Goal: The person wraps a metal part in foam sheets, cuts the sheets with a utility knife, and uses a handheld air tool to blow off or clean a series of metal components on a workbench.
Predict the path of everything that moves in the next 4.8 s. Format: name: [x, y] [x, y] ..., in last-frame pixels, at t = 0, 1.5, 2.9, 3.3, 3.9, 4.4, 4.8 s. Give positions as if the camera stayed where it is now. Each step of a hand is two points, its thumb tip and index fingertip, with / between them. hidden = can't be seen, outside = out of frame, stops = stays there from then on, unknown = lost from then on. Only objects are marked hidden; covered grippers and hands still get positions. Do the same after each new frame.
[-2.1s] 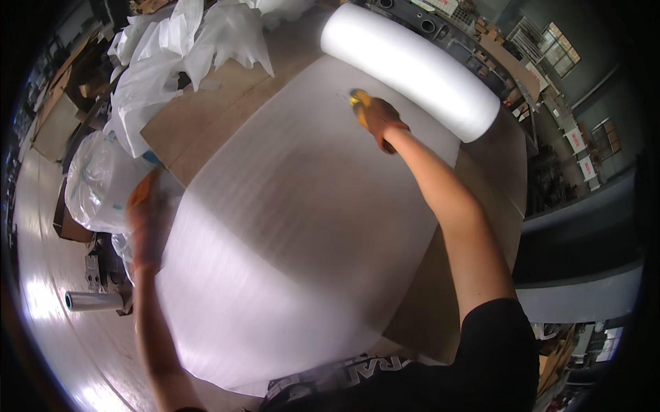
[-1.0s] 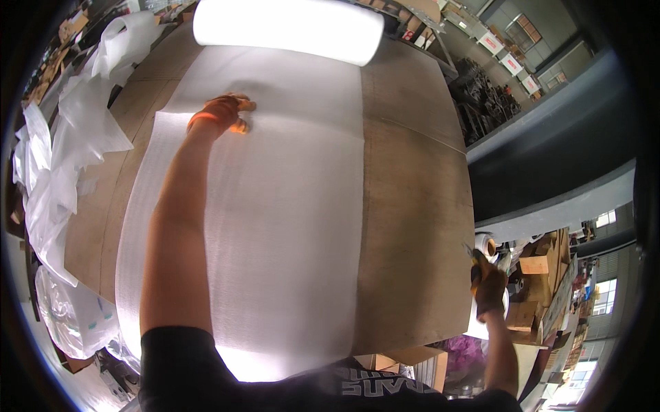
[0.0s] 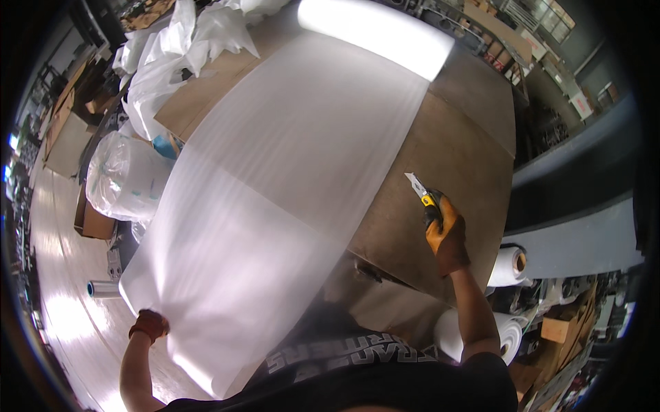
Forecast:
white foam roll: [376, 33] [376, 33] [367, 54] [390, 19] stops
yellow utility knife: [426, 198] [503, 243] [328, 59] [301, 51] [483, 138] [467, 153] [467, 153]
white foam sheets: [263, 221] [308, 153] [275, 217] [293, 193] [306, 198] [270, 215] [198, 236]
left hand: [160, 331]/[160, 329] [332, 77]/[345, 72] [186, 349]/[177, 347] [195, 338]/[195, 341] [188, 330]/[195, 329] [169, 335]/[170, 339] [152, 367]/[153, 370]
right hand: [435, 214]/[432, 197] [504, 246]/[510, 238] [336, 67]/[341, 66] [307, 59]/[308, 55] [490, 148]/[484, 140] [389, 213]/[373, 193] [242, 222]/[238, 214]

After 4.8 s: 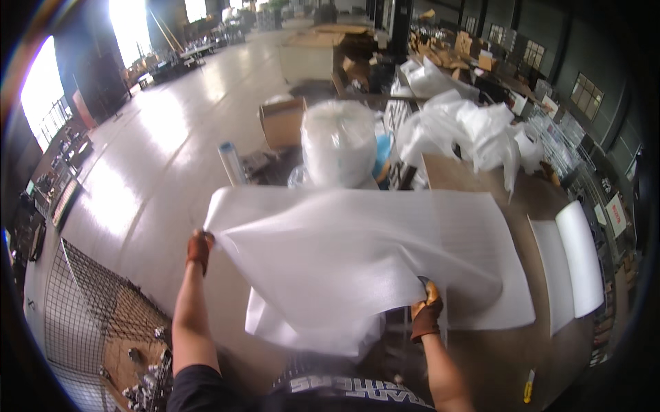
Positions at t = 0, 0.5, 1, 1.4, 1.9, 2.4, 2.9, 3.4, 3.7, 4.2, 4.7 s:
white foam sheets: [361, 252] [316, 274] [298, 303] [316, 306] [321, 310] [307, 292] [321, 285] [187, 247] [145, 233] [125, 217] [101, 165]
left hand: [198, 238]/[196, 240] [272, 290]/[276, 291] [222, 287]/[219, 285] [259, 287]/[257, 282] [287, 303]/[284, 297] [301, 307]/[299, 307] [308, 305]/[314, 305] [190, 307]/[195, 306] [169, 298]/[173, 295] [157, 271]/[154, 266] [118, 170]/[116, 168]
right hand: [408, 288]/[410, 281] [270, 287]/[266, 287] [356, 334]/[356, 338] [373, 325]/[380, 327] [368, 323]/[375, 324] [294, 320]/[297, 321] [336, 308]/[341, 303] [207, 272]/[199, 259] [174, 260]/[167, 255] [140, 208]/[139, 205] [134, 146]/[131, 141]

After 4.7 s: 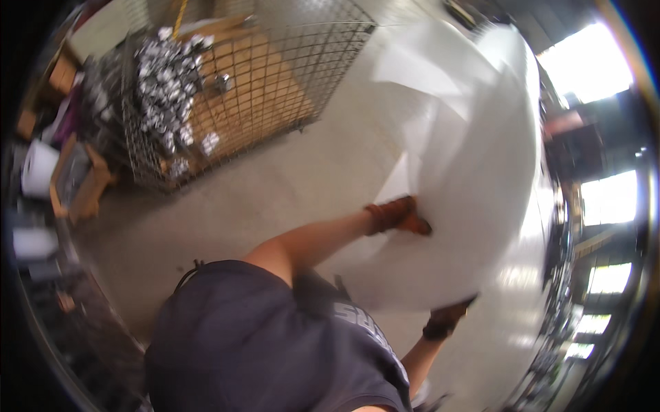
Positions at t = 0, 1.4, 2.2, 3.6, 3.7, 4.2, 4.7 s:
white foam sheets: [464, 175] [546, 143] [546, 121] [556, 130] stops
left hand: [415, 233]/[430, 222] [530, 159]/[532, 159] [537, 133]/[539, 133] [548, 134]/[550, 135] [549, 133]/[551, 134] [553, 136]/[553, 137] [556, 139]/[556, 140]
right hand: [445, 285]/[462, 277] [543, 175]/[546, 173] [550, 140]/[550, 138] [556, 141]/[557, 140] [557, 139]/[557, 138] [560, 139]/[560, 138] [563, 141]/[562, 140]

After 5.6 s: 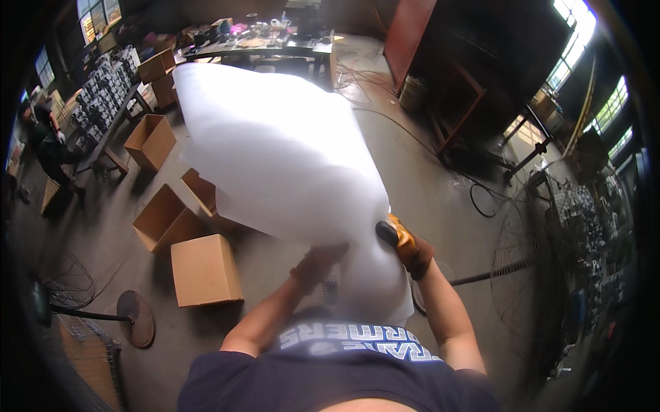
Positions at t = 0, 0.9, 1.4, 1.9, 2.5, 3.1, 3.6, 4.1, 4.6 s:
white foam sheets: [299, 170] [277, 38] [256, 26] [222, 30] [196, 37] [186, 62] [188, 88] [190, 79] [183, 59]
left hand: [335, 253]/[343, 238] [262, 116]/[252, 115] [259, 72]/[252, 71] [232, 58]/[230, 59] [196, 56]/[194, 57] [194, 73]/[190, 78] [196, 91]/[196, 95] [192, 87]/[192, 87] [178, 99]/[178, 100]
right hand: [381, 235]/[371, 217] [283, 74]/[270, 72] [267, 61]/[254, 61] [236, 57]/[230, 61] [205, 57]/[202, 62] [202, 55]/[199, 61] [217, 64]/[216, 70] [204, 56]/[204, 58] [195, 52]/[193, 54]

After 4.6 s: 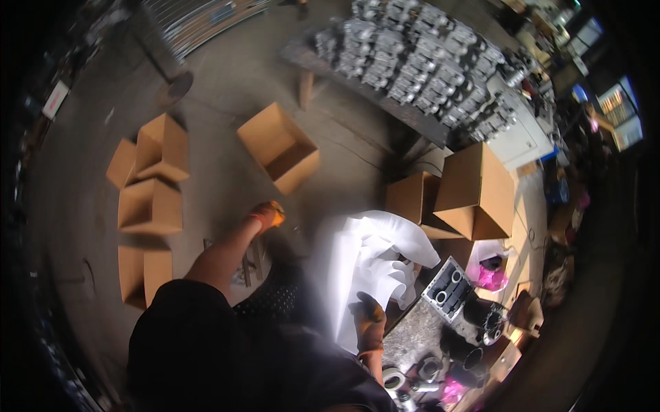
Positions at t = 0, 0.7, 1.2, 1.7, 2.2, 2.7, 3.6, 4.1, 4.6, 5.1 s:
left hand: [277, 218]/[277, 217] [244, 382]/[247, 382] [193, 366]/[195, 365] [200, 391]/[203, 390] [167, 391]/[172, 391] [110, 368]/[112, 366] [80, 356]/[82, 356] [72, 347]/[73, 347] [67, 345]/[69, 345] [60, 340]/[61, 340]
right hand: [359, 303]/[360, 296] [250, 271]/[252, 270] [169, 300]/[173, 296] [141, 305]/[141, 301] [96, 341]/[97, 338] [87, 318]/[89, 316] [64, 310]/[65, 309] [56, 304]/[57, 303] [53, 312]/[54, 310] [52, 312]/[53, 312]

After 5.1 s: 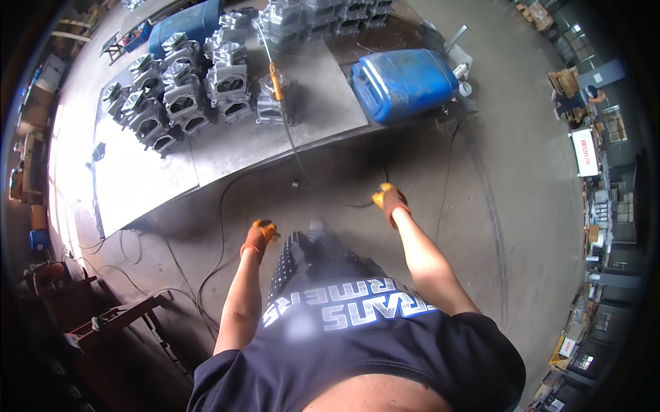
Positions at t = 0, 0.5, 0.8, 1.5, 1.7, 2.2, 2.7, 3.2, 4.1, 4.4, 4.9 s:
orange air blow gun with long nozzle: [275, 81] [274, 90] [275, 80] [360, 33] [373, 74] [410, 98] [496, 151] [498, 121] [486, 142] [476, 130] [460, 122]
cast aluminum housing: [274, 102] [274, 102] [274, 102] [274, 102] [276, 98] [281, 114] [375, 54] [434, 65] [418, 65] [388, 61] [400, 62]
left hand: [273, 226]/[272, 222] [291, 130]/[281, 133] [295, 124]/[296, 124] [317, 111]/[318, 106] [269, 94]/[253, 99] [277, 106]/[272, 103] [376, 40]/[379, 22] [418, 75]/[423, 61] [422, 50]/[424, 44] [395, 43]/[391, 44] [408, 50]/[408, 32]
right hand: [375, 193]/[375, 195] [330, 171]/[328, 167] [325, 126]/[328, 118] [363, 61]/[360, 56] [387, 99]/[377, 99] [406, 128]/[409, 123] [476, 169]/[478, 161] [485, 142]/[484, 148] [466, 151]/[466, 155] [460, 137]/[458, 143] [451, 115]/[446, 115]

